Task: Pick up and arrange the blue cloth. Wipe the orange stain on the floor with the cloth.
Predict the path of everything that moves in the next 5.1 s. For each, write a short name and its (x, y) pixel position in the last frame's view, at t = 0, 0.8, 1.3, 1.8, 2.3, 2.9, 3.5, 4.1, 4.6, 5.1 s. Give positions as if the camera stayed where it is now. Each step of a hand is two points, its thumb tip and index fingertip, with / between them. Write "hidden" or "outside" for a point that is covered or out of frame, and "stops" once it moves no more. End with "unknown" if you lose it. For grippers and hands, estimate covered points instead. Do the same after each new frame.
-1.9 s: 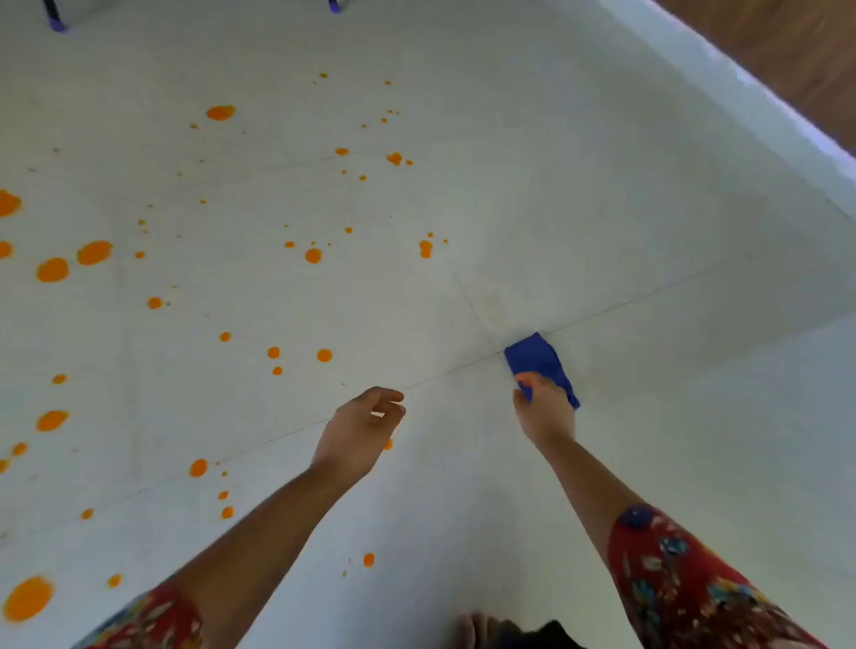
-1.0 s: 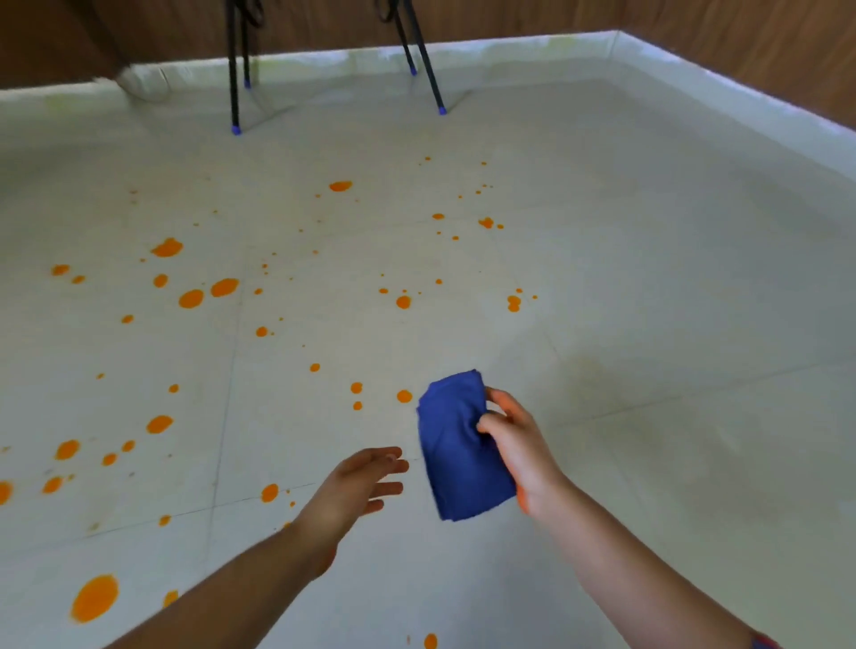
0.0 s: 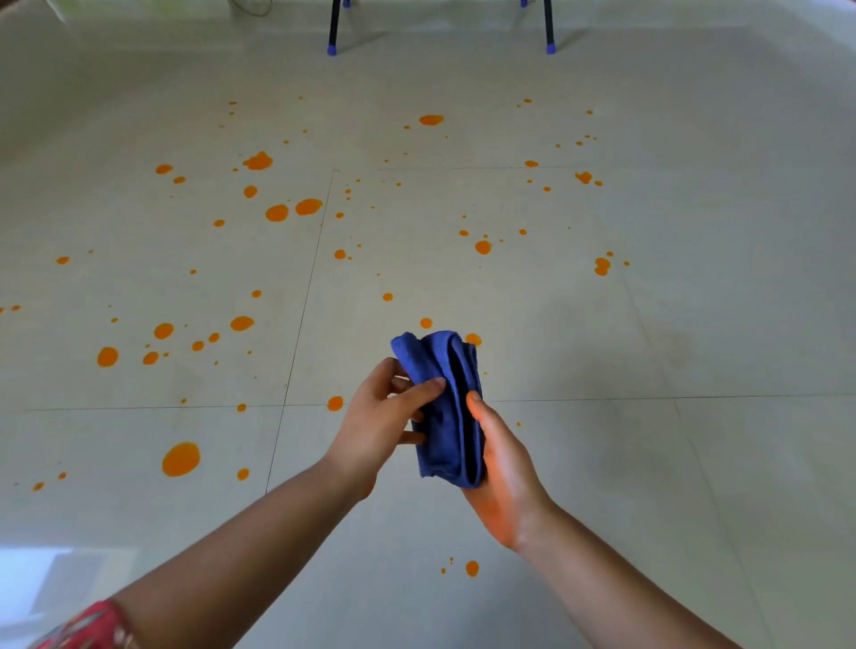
blue cloth: (444, 407) (566, 493) (504, 574) (499, 527) (489, 514) (527, 520) (565, 474) (534, 409) (498, 420) (413, 451)
left hand: (438, 377)/(433, 376) (404, 497)/(412, 475) (330, 598)/(330, 536) (355, 584)/(342, 495) (387, 590)/(377, 479) (390, 593)/(376, 483) (388, 590)/(377, 481) (387, 589)/(376, 478) (386, 587)/(372, 473) (306, 533)/(291, 467)
right hand: (464, 395)/(429, 382) (568, 497)/(540, 453) (462, 613)/(445, 551) (468, 543)/(450, 505) (459, 526)/(443, 496) (498, 538)/(477, 504) (534, 483)/(522, 447) (503, 412)/(498, 388) (467, 427)/(460, 392) (385, 460)/(383, 423)

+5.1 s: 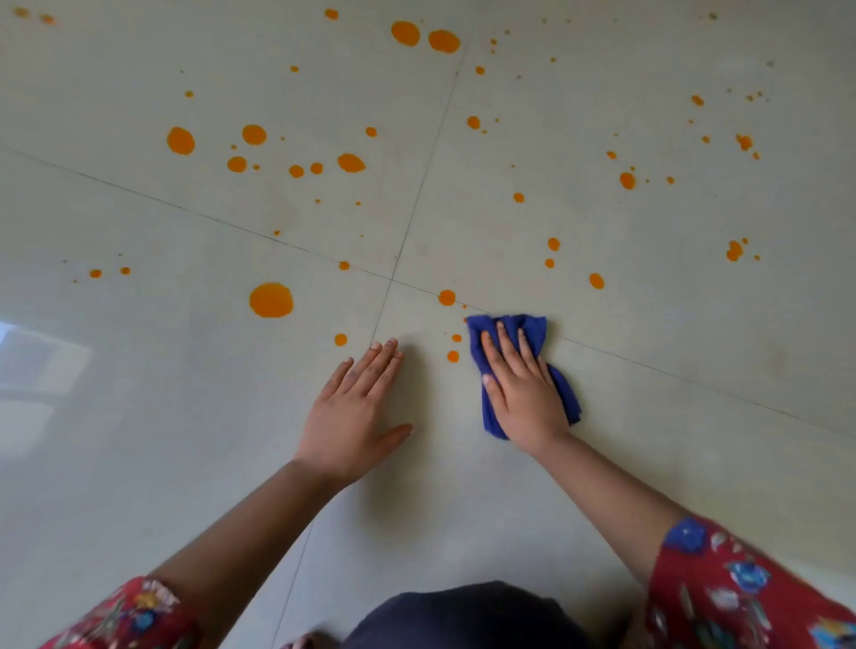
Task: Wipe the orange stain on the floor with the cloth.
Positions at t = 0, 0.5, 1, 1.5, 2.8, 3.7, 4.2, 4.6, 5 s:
blue cloth: (519, 375) (481, 370) (458, 358) (451, 388) (379, 393) (380, 336) (376, 293) (366, 293) (377, 245)
left hand: (410, 424)/(395, 351) (303, 391)/(290, 348) (290, 389)/(283, 346) (292, 388)/(284, 345) (263, 381)/(255, 342) (212, 355)/(182, 315) (211, 354)/(183, 316) (207, 348)/(186, 320) (153, 327)/(85, 301)
right hand: (488, 374)/(488, 334) (455, 382)/(440, 345) (435, 381)/(411, 348) (433, 417)/(401, 388) (362, 424)/(325, 407) (346, 349)/(335, 312) (342, 304)/(330, 272) (335, 306)/(321, 272) (346, 252)/(333, 224)

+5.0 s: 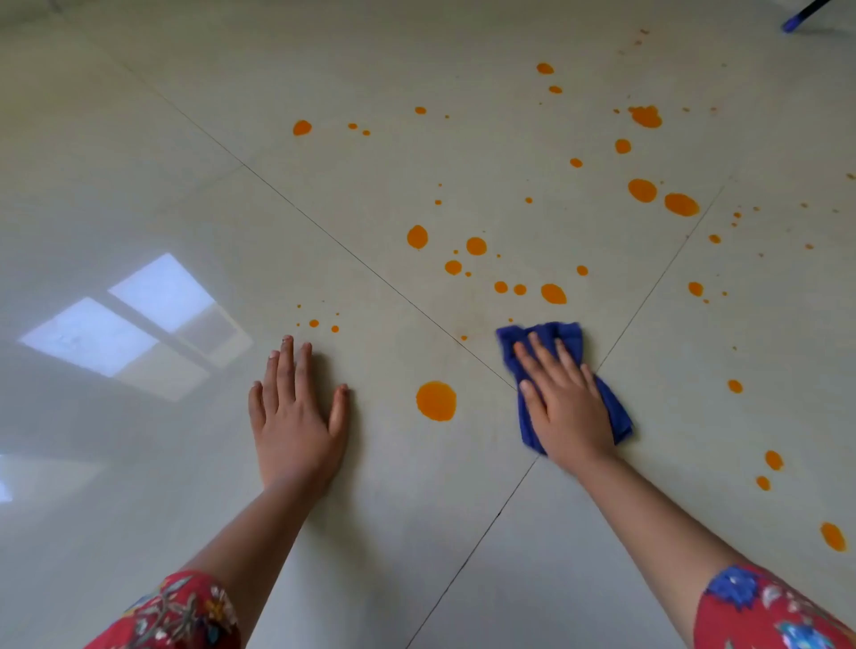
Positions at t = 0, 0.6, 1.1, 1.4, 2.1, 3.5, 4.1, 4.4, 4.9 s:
blue cloth: (560, 385) (494, 361) (447, 452) (509, 389) (374, 351) (377, 314) (398, 294) (398, 288) (418, 267)
left hand: (340, 387)/(304, 345) (341, 384)/(306, 348) (332, 385)/(304, 347) (330, 386)/(304, 351) (267, 363)/(245, 333) (286, 357)/(248, 337) (288, 359)/(251, 333) (353, 337)/(308, 306) (392, 350)/(315, 299)
right hand: (527, 381)/(521, 346) (461, 359)/(453, 328) (425, 478)/(392, 447) (473, 394)/(461, 353) (351, 372)/(328, 344) (350, 329)/(340, 299) (370, 306)/(357, 279) (376, 300)/(361, 277) (396, 276)/(385, 258)

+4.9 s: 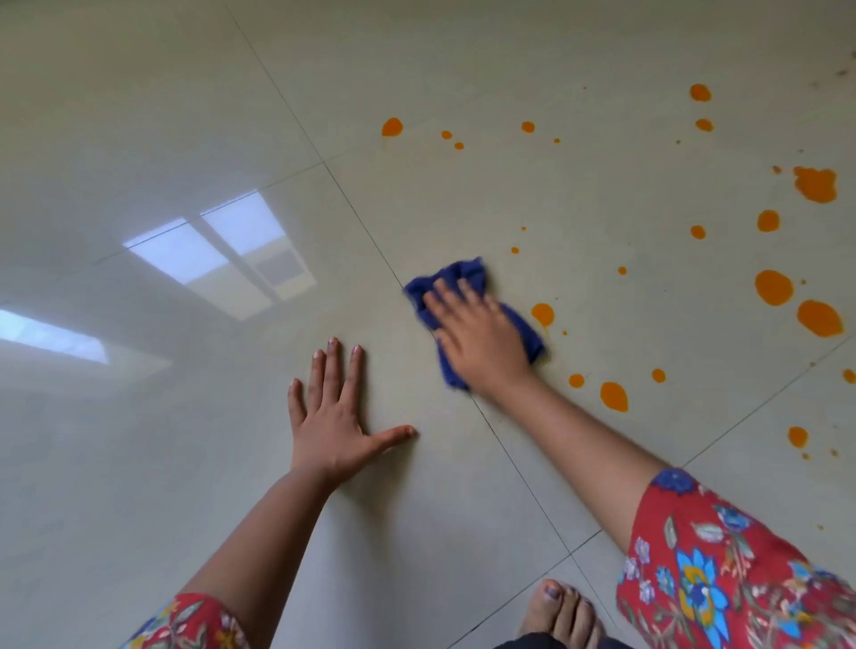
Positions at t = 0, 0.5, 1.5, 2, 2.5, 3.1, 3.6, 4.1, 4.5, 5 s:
blue cloth: (471, 322) (506, 323) (550, 256) (600, 279) (579, 364) (605, 317) (558, 282) (582, 355) (509, 404) (503, 412)
left hand: (414, 424)/(353, 342) (437, 416)/(381, 332) (482, 438)/(425, 338) (484, 438)/(426, 338) (486, 440)/(428, 338) (487, 440)/(428, 338) (485, 439)/(426, 338) (478, 437)/(427, 340) (439, 415)/(424, 362) (409, 397)/(415, 382)
right hand: (444, 330)/(440, 300) (477, 327)/(474, 293) (522, 252)/(531, 222) (574, 272)/(587, 243) (546, 362)/(546, 328) (577, 311)/(583, 283) (532, 282)/(535, 251) (548, 349)/(552, 315) (486, 427)/(465, 388) (469, 425)/(449, 392)

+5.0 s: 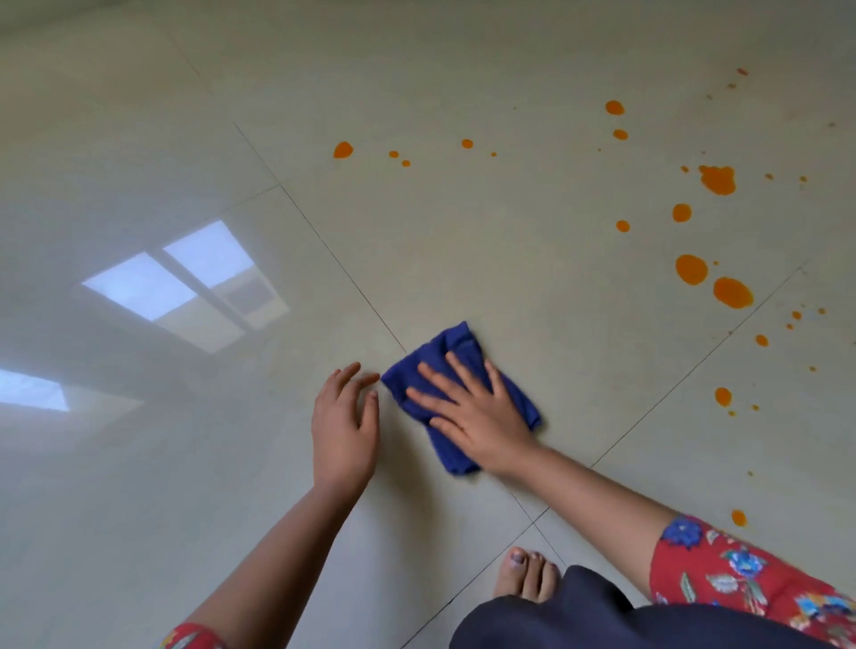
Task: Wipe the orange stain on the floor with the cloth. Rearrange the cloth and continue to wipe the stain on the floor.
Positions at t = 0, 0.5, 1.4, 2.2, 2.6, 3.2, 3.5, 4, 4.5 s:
blue cloth: (460, 397) (478, 389) (487, 305) (550, 254) (488, 215) (463, 231) (472, 244) (499, 212) (489, 159)
left hand: (371, 391)/(377, 377) (420, 361)/(428, 359) (479, 273)/(464, 246) (547, 204)/(534, 174) (452, 176)/(476, 174) (404, 225)/(417, 208) (371, 200)/(370, 193) (339, 186)/(335, 158) (345, 189)/(344, 163)
right hand: (430, 412)/(410, 385) (506, 342)/(464, 353) (563, 251)/(552, 244) (603, 233)/(624, 232) (520, 208)/(517, 205) (499, 258)/(472, 250) (430, 234)/(447, 210) (473, 207)/(478, 190) (467, 157)/(464, 141)

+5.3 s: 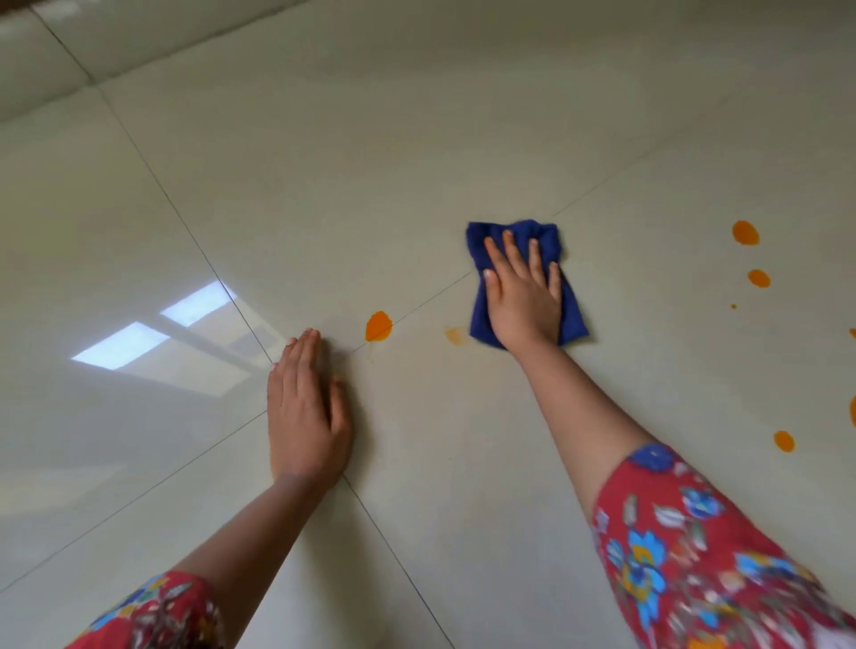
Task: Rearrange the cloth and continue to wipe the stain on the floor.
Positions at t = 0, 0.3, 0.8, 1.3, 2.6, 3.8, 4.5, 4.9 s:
blue cloth: (523, 284) (411, 370) (413, 424) (449, 498) (487, 279) (680, 387) outside outside
left hand: (331, 379)/(314, 335) (306, 385)/(288, 337) (304, 385)/(292, 337) (313, 388)/(318, 345) (357, 325)/(347, 285) (464, 309)/(472, 274) (593, 545)/(618, 477) (673, 631)/(705, 568)
right hand: (486, 274)/(492, 240) (388, 391)/(357, 372) (379, 450)/(350, 422) (423, 521)/(389, 491) (452, 276)/(447, 248) (632, 379)/(634, 335) outside outside

